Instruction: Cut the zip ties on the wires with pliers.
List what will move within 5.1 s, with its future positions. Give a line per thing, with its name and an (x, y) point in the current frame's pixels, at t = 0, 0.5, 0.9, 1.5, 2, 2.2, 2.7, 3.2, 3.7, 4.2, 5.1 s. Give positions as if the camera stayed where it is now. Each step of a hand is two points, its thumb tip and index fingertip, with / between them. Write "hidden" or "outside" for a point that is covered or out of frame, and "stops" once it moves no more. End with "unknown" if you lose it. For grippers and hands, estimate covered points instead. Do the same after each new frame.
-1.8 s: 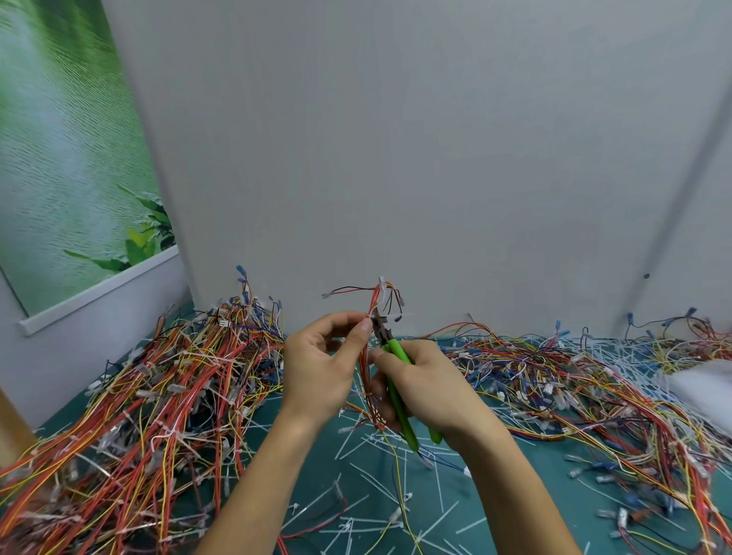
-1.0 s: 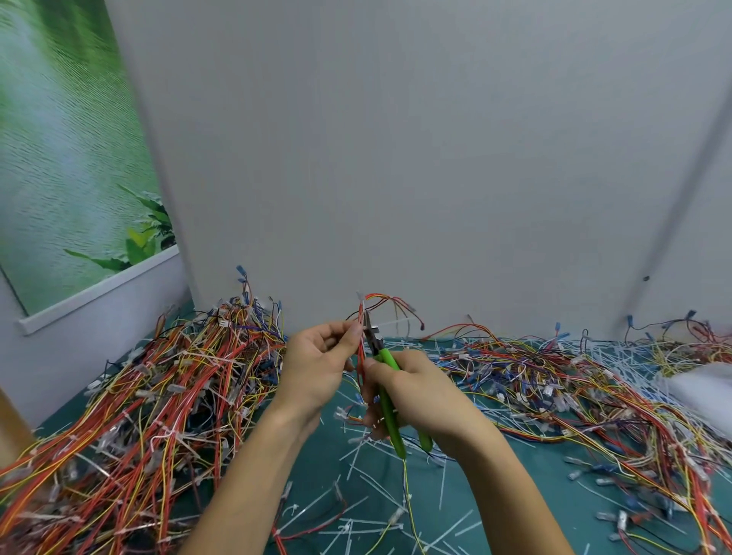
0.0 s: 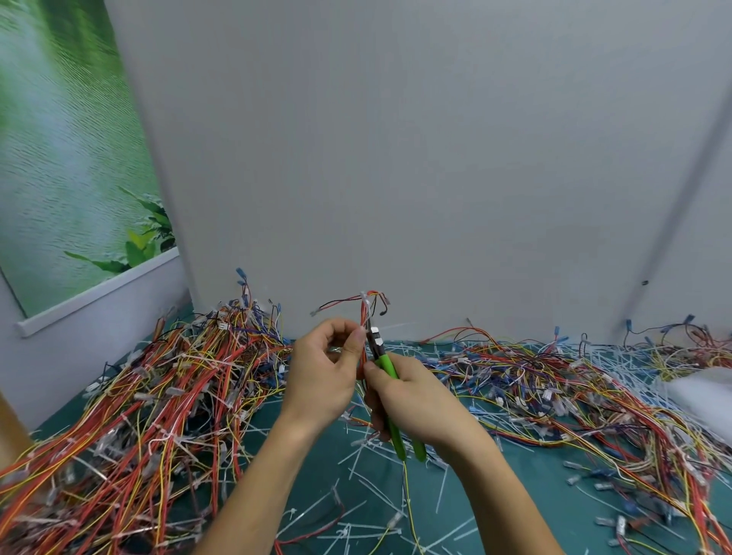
green-handled pliers: (388, 371) (386, 371) (392, 370) (395, 370) (393, 370) (391, 371) (398, 373) (407, 376) (402, 372) (392, 374) (393, 373)
left hand: (360, 330)/(362, 334) (361, 329)/(362, 332) (361, 329)/(363, 330) (364, 329)/(366, 332) (364, 329)/(363, 333) (363, 329)/(363, 333) (367, 334)/(368, 337) (375, 337)/(375, 340) (368, 331)/(368, 335) stops
right hand: (366, 362)/(370, 389) (362, 362)/(368, 388) (361, 358)/(378, 395) (365, 358)/(380, 391) (368, 365)/(381, 391) (357, 368)/(367, 385) (375, 369)/(388, 391) (373, 387)/(371, 392) (372, 374)/(369, 386) (357, 372)/(372, 391) (354, 369)/(378, 391)

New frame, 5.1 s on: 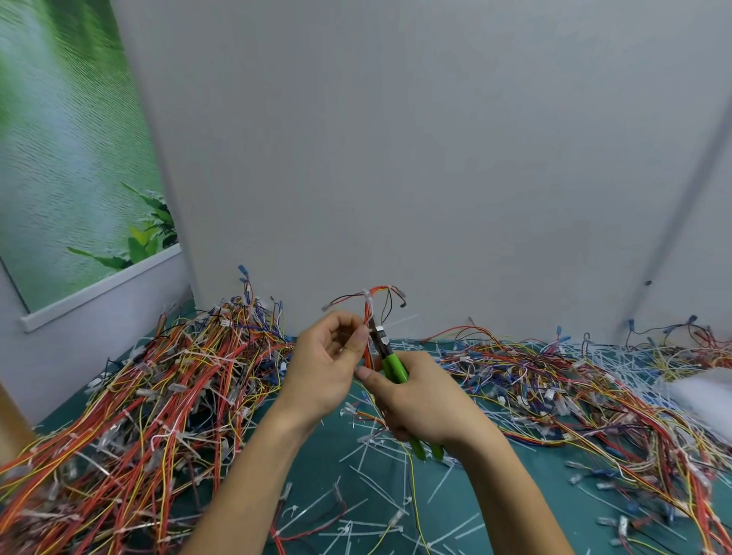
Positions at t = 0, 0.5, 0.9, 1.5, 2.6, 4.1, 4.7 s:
right hand: (357, 367)/(381, 389) (369, 383)/(380, 393) (361, 374)/(377, 389) (362, 371)/(379, 391) (364, 371)/(385, 392) (361, 379)/(376, 401) (371, 388)/(375, 399)

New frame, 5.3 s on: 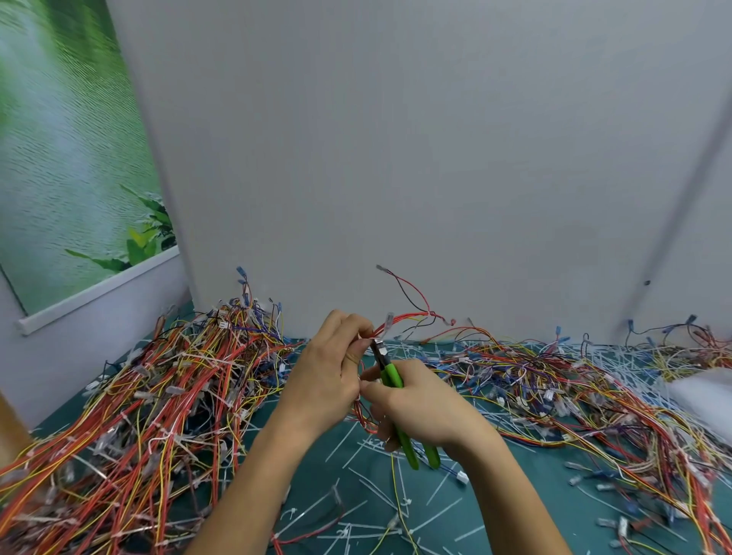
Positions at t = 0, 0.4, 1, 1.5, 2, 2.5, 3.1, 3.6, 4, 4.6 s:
right hand: (364, 382)/(367, 396) (365, 377)/(377, 395) (360, 378)/(372, 392) (354, 376)/(369, 394) (365, 364)/(375, 392) (363, 382)/(388, 398) (361, 379)/(379, 395) (362, 375)/(383, 393) (360, 373)/(377, 392) (358, 371)/(371, 391)

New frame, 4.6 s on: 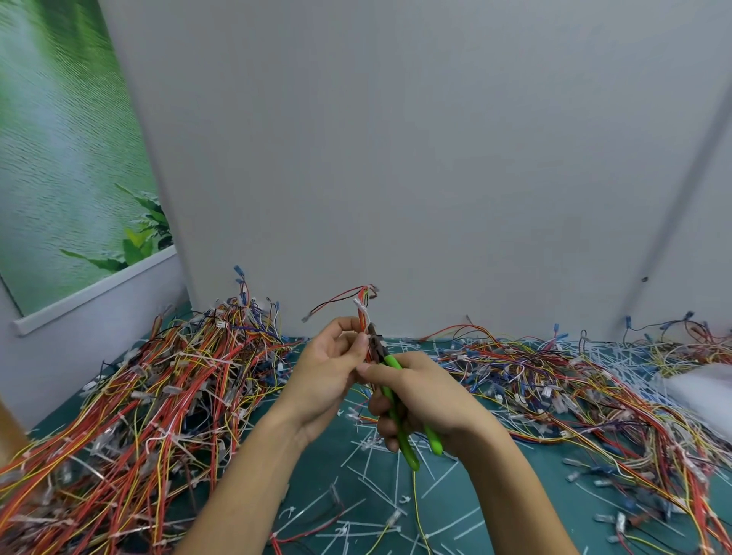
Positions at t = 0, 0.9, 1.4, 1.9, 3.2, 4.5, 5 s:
right hand: (356, 370)/(368, 390) (359, 378)/(375, 390) (374, 383)/(377, 395) (358, 374)/(375, 393) (360, 380)/(378, 398) stops

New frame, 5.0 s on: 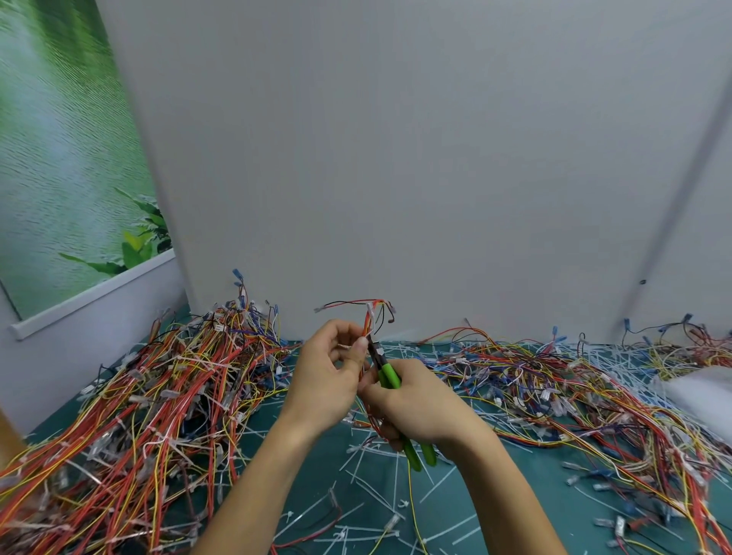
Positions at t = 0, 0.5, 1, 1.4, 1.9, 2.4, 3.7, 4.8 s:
right hand: (363, 386)/(373, 397) (357, 372)/(372, 395) (354, 372)/(369, 393) (360, 371)/(371, 391) (357, 373)/(374, 393) (352, 367)/(371, 391) (361, 369)/(364, 395) (368, 372)/(364, 399)

